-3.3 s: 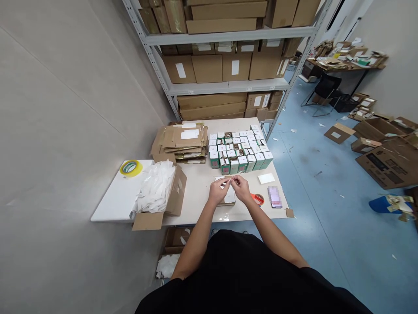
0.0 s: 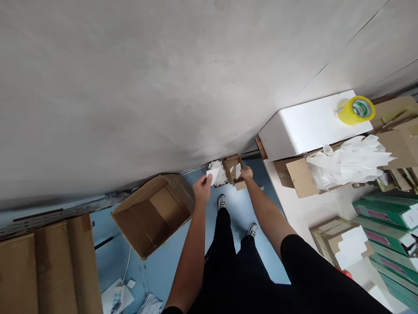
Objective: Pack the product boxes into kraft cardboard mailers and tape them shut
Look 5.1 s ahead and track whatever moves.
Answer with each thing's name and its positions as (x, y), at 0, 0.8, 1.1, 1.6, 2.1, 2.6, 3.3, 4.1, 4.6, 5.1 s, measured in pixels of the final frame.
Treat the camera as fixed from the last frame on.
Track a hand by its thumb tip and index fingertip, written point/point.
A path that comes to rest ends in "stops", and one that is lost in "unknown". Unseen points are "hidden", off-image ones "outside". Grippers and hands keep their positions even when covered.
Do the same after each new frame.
white shipping label: (213, 176) (284, 184) (355, 250) (402, 268) (356, 244) (342, 238) (342, 237) (337, 236) (338, 227) hidden
taped kraft cardboard mailer: (342, 243) (342, 243) (342, 243) (342, 243) (342, 243) (342, 243) (342, 243) (344, 236) (344, 229) (342, 219)
left hand: (211, 175)/(212, 180) (281, 197)/(279, 195) (356, 249)/(353, 242) (385, 269)/(368, 254) (343, 236)/(345, 234) (328, 231)/(331, 229) (326, 230)/(329, 230) (329, 231)/(333, 227) (327, 231)/(334, 223) (338, 228)/(330, 205)
right hand: (240, 170)/(241, 167) (300, 202)/(289, 197) (379, 259)/(361, 246) (417, 295)/(399, 281) (350, 250)/(349, 251) (330, 243)/(335, 248) (327, 242)/(332, 246) (328, 242)/(338, 251) (341, 246)/(338, 241) (336, 235)/(338, 229)

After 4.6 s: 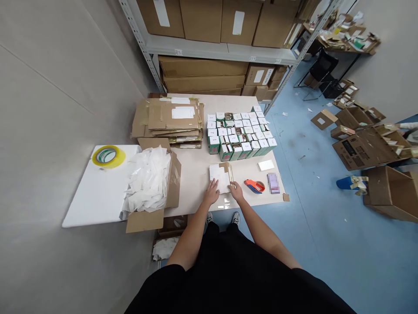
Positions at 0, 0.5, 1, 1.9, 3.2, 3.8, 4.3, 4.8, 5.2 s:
taped kraft cardboard mailer: (221, 177) (211, 179) (204, 176) outside hidden hidden hidden hidden hidden
left hand: (220, 190)/(218, 180) (212, 189)/(204, 179) (210, 194)/(192, 182) outside outside (204, 212)/(192, 204) (211, 176)/(205, 168) (222, 170)/(219, 162) (238, 178)/(236, 172)
right hand: (229, 186)/(229, 183) (218, 191)/(219, 182) (218, 185)/(216, 174) outside outside (222, 199)/(218, 185) (230, 174)/(231, 163) (242, 171)/(245, 163) (257, 183)/(256, 181)

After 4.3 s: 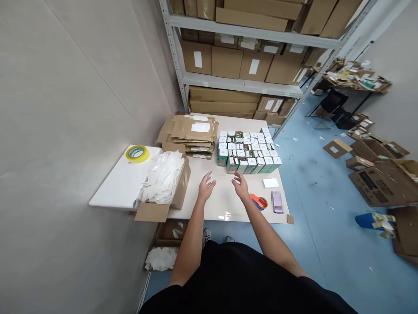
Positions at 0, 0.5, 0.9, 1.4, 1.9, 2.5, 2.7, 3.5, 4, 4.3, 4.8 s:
orange and blue tape dispenser: (259, 202) (259, 202) (256, 197) (255, 196) (252, 184) (241, 182) (237, 173) (165, 183) (122, 189) (119, 190) (117, 185)
left hand: (215, 180)/(212, 172) (226, 177)/(225, 170) (241, 188)/(240, 183) (243, 191)/(242, 189) (254, 175)/(251, 175) (242, 160)/(242, 161) (235, 171)/(233, 159) (94, 196)/(83, 187) (52, 232)/(41, 226) (60, 227)/(55, 220) (144, 174)/(146, 167)
right hand: (233, 180)/(235, 171) (245, 181)/(248, 174) (260, 198)/(259, 196) (256, 201)/(256, 198) (255, 191)/(252, 187) (243, 188)/(241, 185) (237, 178)/(236, 175) unknown

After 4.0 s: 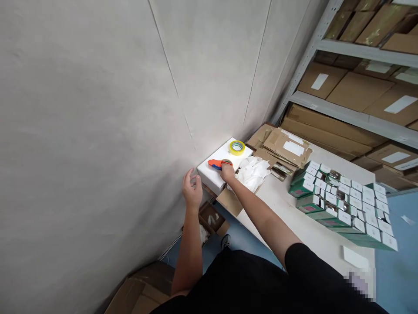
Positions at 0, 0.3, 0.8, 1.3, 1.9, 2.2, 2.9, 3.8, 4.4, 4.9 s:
green and white product box: (308, 203) (308, 203) (308, 203) (308, 203) (309, 198) (303, 196) (295, 197) (277, 201) (278, 202) (282, 209)
left hand: (198, 176)/(193, 168) (200, 175)/(198, 168) (257, 169)/(258, 164) (316, 194)/(318, 190) (313, 203)/(314, 195) (305, 201)/(308, 194) (297, 197)/(299, 192) (281, 199)/(278, 192) (278, 206)/(281, 193) (282, 214)/(285, 202)
right hand: (220, 170)/(221, 167) (220, 169)/(221, 164) (262, 177)/(264, 170) (329, 215)/(331, 209) (326, 205)/(327, 199) (316, 202)/(317, 194) (304, 201)/(301, 193) (279, 205)/(282, 199) (286, 204)/(288, 199) (287, 210)/(288, 207)

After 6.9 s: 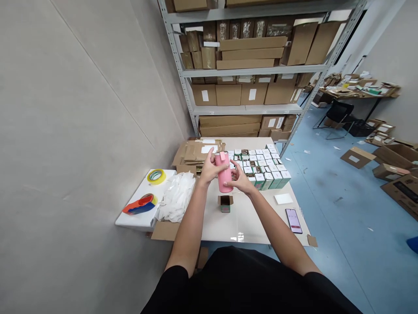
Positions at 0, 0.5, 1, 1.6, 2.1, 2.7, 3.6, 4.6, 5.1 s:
pink tumbler: (224, 173) (224, 169) (225, 172) (225, 173) (224, 174) (226, 172) (225, 175) (223, 192) (226, 202)
left hand: (228, 165)/(211, 146) (227, 162)/(206, 145) (228, 164)/(206, 146) (228, 166)/(211, 148) (228, 167)/(212, 149) (229, 167)/(211, 147) (227, 168)/(215, 152) (227, 194)/(222, 184) (228, 207)/(224, 198)
right hand: (225, 183)/(230, 160) (225, 184)/(233, 160) (223, 186)/(235, 161) (223, 187)/(235, 163) (222, 187)/(237, 162) (222, 183)/(238, 161) (223, 186)/(234, 163) (230, 199)/(233, 199) (231, 198)/(233, 203)

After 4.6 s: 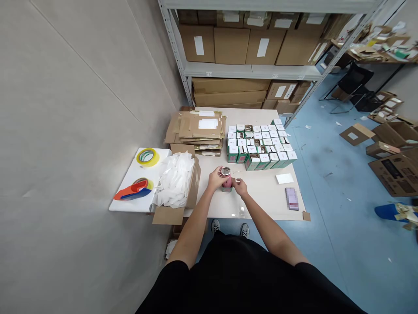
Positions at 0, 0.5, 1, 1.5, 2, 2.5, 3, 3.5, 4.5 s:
orange and blue tape dispenser: (134, 189) (134, 189) (134, 189) (134, 189) (134, 189) (134, 189) (134, 189) (135, 195) (243, 179)
green and white product box: (228, 186) (228, 185) (227, 185) (225, 181) (221, 172) stops
left hand: (230, 178)/(224, 167) (229, 190)/(226, 180) (224, 184)/(222, 182) (223, 181)/(222, 175) (219, 172)/(216, 169) (217, 181)/(215, 173) (164, 202)/(157, 192) (107, 227)/(103, 219) (204, 176)/(204, 171)

